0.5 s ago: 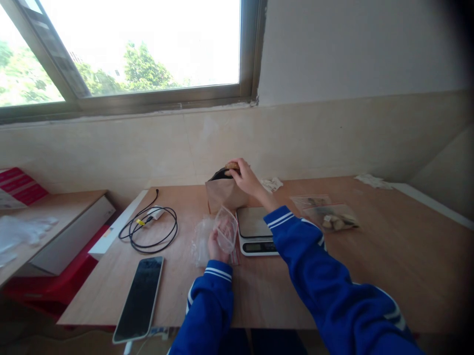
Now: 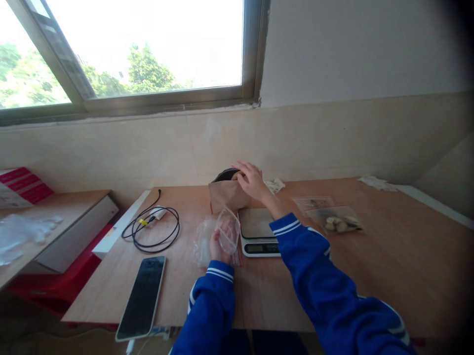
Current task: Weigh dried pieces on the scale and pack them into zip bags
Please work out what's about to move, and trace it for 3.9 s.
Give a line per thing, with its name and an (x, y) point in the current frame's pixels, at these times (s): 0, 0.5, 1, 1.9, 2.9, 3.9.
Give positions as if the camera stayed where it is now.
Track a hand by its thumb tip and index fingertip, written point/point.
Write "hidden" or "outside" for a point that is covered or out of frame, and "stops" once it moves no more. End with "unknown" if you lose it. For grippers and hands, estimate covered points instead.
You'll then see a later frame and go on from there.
clear zip bag with red seal: (226, 233) (235, 236) (253, 241) (231, 239) (220, 235) (220, 241)
clear zip bag with red seal: (337, 220) (337, 220) (337, 220) (337, 220) (337, 218) (310, 261)
handful of pale and dark dried pieces: (343, 223) (343, 223) (343, 223) (343, 223) hidden (311, 265)
left hand: (220, 228)/(222, 220) (226, 227)/(227, 222) (246, 233)/(244, 227) (214, 226)/(213, 227) (221, 248)/(217, 235) (283, 266)/(272, 243)
right hand: (239, 175)/(231, 167) (247, 207)/(247, 204) (267, 213)/(266, 213) (236, 261)/(233, 260) (326, 231)/(333, 224) (341, 246)/(336, 244)

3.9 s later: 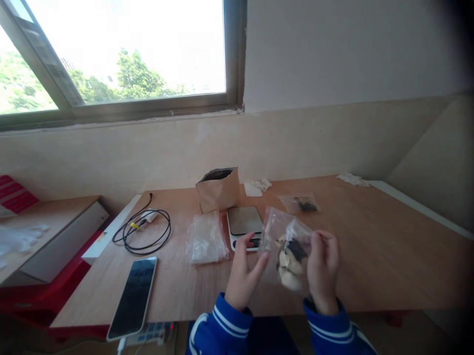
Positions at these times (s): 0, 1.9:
clear zip bag with red seal: (287, 250) (255, 246)
handful of pale and dark dried pieces: (292, 256) (254, 242)
round white dried slice: (290, 281) (254, 260)
left hand: (266, 257)/(257, 238) (231, 239)/(226, 252)
right hand: (315, 236)/(312, 235) (284, 237)/(284, 252)

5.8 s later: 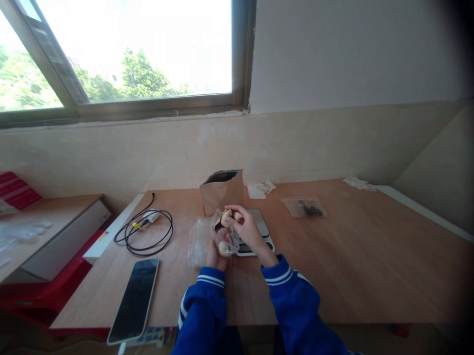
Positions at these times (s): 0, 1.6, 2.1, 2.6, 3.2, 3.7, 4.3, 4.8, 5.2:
handful of pale and dark dried pieces: (230, 216) (229, 169) (225, 176) (224, 177) hidden hidden hidden hidden hidden
round white dried slice: (224, 248) (222, 251) (222, 250) (221, 250) (223, 250) (223, 249) (216, 224) (224, 176) (226, 178)
right hand: (228, 218)/(226, 209) (228, 167)/(228, 160) (223, 179)/(217, 175) (219, 182)/(217, 179) (217, 200)/(213, 202) (220, 244)/(218, 233) (218, 228)/(213, 215) (226, 179)/(220, 173) (240, 194)/(233, 189)

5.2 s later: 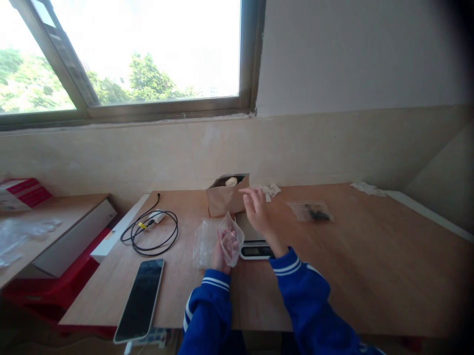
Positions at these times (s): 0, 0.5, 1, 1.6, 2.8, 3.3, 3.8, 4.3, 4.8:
clear zip bag with red seal: (230, 240) (252, 238) (250, 244) (214, 243) stops
clear zip bag with red seal: (311, 211) (311, 211) (311, 211) (311, 211) (310, 259) (294, 272) (254, 243) (256, 244) (270, 251)
flat tan dried slice: hidden hidden hidden hidden (313, 270) (297, 289) hidden hidden hidden
left hand: (225, 233)/(229, 230) (250, 247)/(242, 238) (244, 245)/(242, 245) (211, 242)/(185, 238) (245, 233)/(247, 221) (279, 250)/(273, 260) (251, 248)/(250, 244) (261, 252)/(262, 263) (267, 257)/(263, 272)
right hand: (246, 196)/(239, 191) (262, 210)/(254, 203) (263, 214)/(254, 211) (298, 226)/(301, 219) (336, 241)/(334, 240) (310, 246)/(318, 242) (257, 266)/(265, 276) (262, 269)/(263, 276) (270, 266)/(269, 278)

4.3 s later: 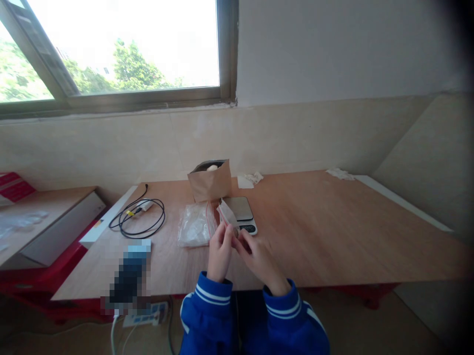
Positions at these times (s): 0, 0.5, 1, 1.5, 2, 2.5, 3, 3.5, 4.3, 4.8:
clear zip bag with red seal: (228, 219) (240, 224) (252, 232) (238, 231) (228, 232) (227, 232) (227, 228) (217, 215) (200, 218) hidden
flat tan dried slice: hidden hidden (253, 240) (235, 246) (231, 247) (230, 242) (243, 226) (263, 222) (220, 173) (215, 162)
dark dried slice: hidden hidden hidden hidden (223, 238) (222, 236) (226, 231) (213, 218) (199, 221) hidden
left hand: (233, 226)/(235, 236) (239, 231)/(236, 244) (218, 226)/(225, 241) (225, 229)/(238, 230) (217, 238)/(228, 230) (217, 237)/(225, 229) (220, 235)/(224, 229) (212, 223)/(214, 220) (200, 223)/(199, 219) unknown
right hand: (234, 240)/(236, 247) (240, 238)/(240, 248) (276, 225)/(268, 237) (254, 225)/(259, 227) (241, 236)/(236, 233) (236, 243)/(238, 237) (247, 227)/(251, 222) (270, 225)/(272, 219) (228, 173)/(227, 165) (216, 161)/(213, 157)

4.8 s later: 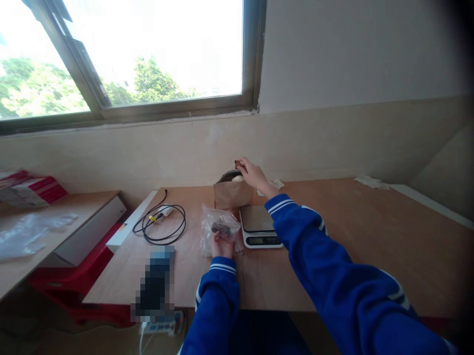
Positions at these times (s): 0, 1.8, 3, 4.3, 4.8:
dark dried slice: hidden (232, 229) (222, 168) (228, 174) (234, 175)
right hand: (239, 167)/(235, 162) (231, 224)/(226, 221) (225, 166)/(224, 163) (236, 176)/(229, 170) (236, 178)/(228, 170)

